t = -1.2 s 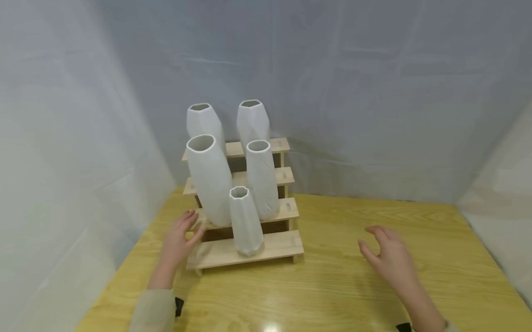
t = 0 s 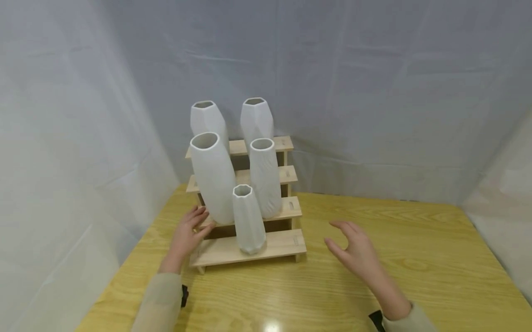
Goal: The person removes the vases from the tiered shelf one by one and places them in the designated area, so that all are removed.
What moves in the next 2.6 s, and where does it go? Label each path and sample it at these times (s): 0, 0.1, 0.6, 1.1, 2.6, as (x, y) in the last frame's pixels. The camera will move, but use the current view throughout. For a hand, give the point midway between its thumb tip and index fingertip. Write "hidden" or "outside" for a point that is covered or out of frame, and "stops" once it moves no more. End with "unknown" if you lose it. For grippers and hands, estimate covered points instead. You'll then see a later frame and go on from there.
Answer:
right hand: (319, 229) (314, 227) (292, 224) (269, 220) (241, 213)

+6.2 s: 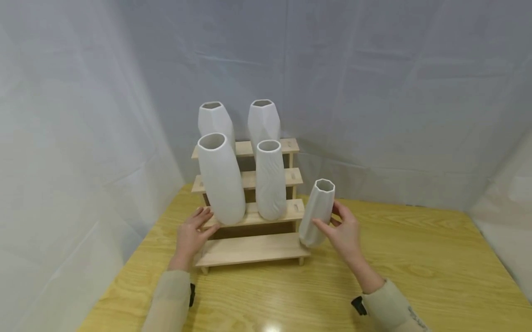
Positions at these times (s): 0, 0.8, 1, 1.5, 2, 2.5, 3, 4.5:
small white faceted vase: (318, 214) (338, 213) (344, 213) (354, 211) (366, 210) (381, 208) (395, 208) (428, 210)
right hand: (312, 209) (331, 208) (337, 208) (347, 207) (359, 205) (373, 203) (386, 203) (421, 204)

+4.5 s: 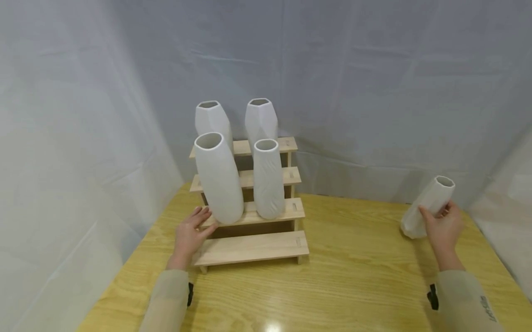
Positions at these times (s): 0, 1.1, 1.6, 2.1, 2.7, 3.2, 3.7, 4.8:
small white faceted vase: (426, 208) (435, 211) stops
right hand: (420, 202) (429, 205) (429, 206) (431, 207) (436, 206) (438, 206) (431, 206) (357, 196)

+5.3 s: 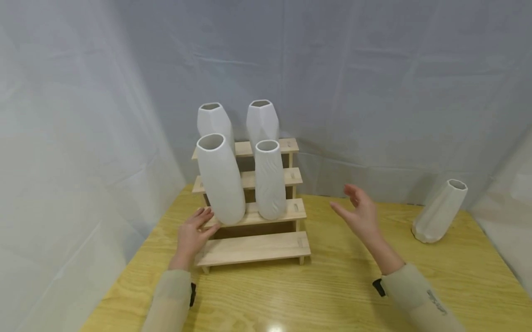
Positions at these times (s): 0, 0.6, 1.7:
right hand: (329, 195) (307, 191) (273, 178)

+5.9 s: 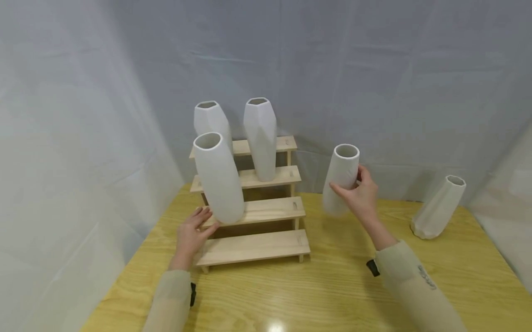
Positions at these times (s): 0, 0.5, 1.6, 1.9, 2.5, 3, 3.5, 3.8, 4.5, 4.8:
white textured round vase: (341, 180) (360, 188) (397, 200) (400, 202) (405, 204) stops
right hand: (331, 175) (351, 181) (388, 193) (391, 193) (396, 195) unknown

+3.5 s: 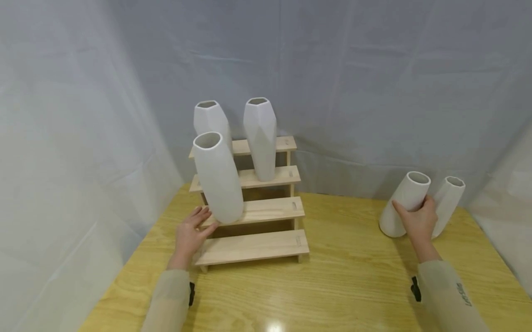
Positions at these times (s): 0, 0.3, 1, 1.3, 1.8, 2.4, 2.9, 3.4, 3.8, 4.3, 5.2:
right hand: (396, 197) (397, 197) (405, 200) (400, 203) (381, 203) (351, 203) (325, 203) (305, 203) (290, 203) (272, 202) (245, 193)

